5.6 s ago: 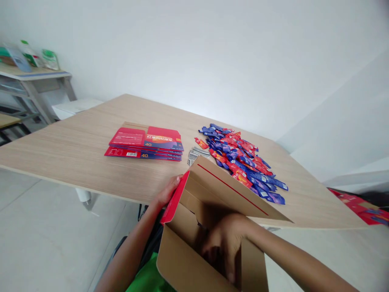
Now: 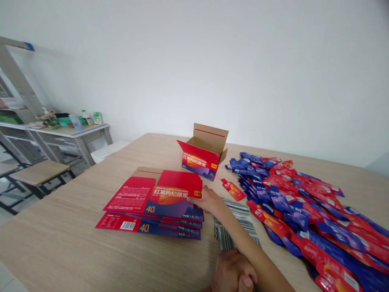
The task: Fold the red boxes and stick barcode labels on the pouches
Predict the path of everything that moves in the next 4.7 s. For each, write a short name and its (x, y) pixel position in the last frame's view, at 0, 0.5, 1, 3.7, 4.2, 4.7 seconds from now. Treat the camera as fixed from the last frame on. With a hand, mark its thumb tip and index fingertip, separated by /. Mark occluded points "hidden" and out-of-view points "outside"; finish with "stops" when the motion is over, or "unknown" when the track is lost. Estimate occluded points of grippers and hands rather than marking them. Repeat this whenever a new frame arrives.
red printed cardboard box: (158, 194) (159, 193) (163, 194) hidden outside outside
left hand: (246, 288)/(255, 286) outside outside unknown
right hand: (188, 201)/(192, 189) (196, 218)/(202, 209) (193, 230)/(185, 217) unknown

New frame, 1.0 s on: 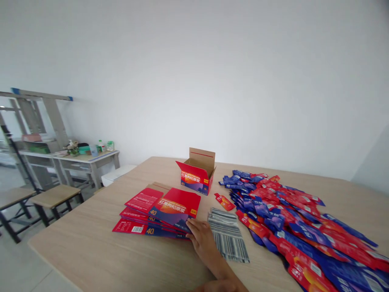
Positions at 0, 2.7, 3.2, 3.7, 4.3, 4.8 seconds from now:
red printed cardboard box: (165, 204) outside outside outside outside outside

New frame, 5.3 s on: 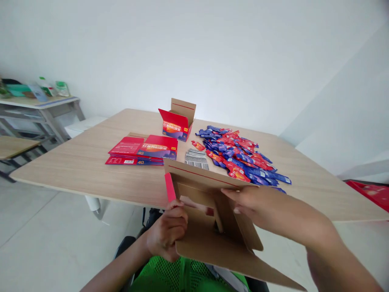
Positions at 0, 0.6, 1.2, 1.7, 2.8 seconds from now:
red printed cardboard box: (210, 217) (217, 227) (217, 217) (225, 234) (208, 225)
left hand: (190, 248)/(177, 243) (189, 258)/(175, 255) (193, 253)/(179, 242) (204, 260)/(189, 255) (165, 254)/(160, 250)
right hand: (237, 202)/(219, 193) (209, 213)/(212, 204) (237, 205)/(229, 201) (216, 238)/(197, 199) (180, 205)/(194, 205)

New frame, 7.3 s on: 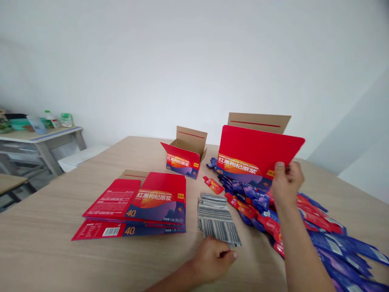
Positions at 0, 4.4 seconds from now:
red printed cardboard box: (252, 154) (188, 150)
red printed cardboard box: (140, 197) outside
left hand: (234, 256)/(221, 265) outside/(176, 250)
right hand: (272, 160)/(270, 162) outside

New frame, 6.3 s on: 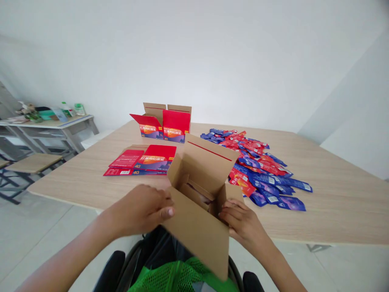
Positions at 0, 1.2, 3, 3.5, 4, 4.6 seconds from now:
red printed cardboard box: (201, 199) (168, 206) (198, 216) (206, 226) (206, 222) (200, 212)
right hand: (219, 224)/(216, 220) (201, 207)/(194, 205) (196, 212)/(183, 194) (200, 210)/(205, 197) unknown

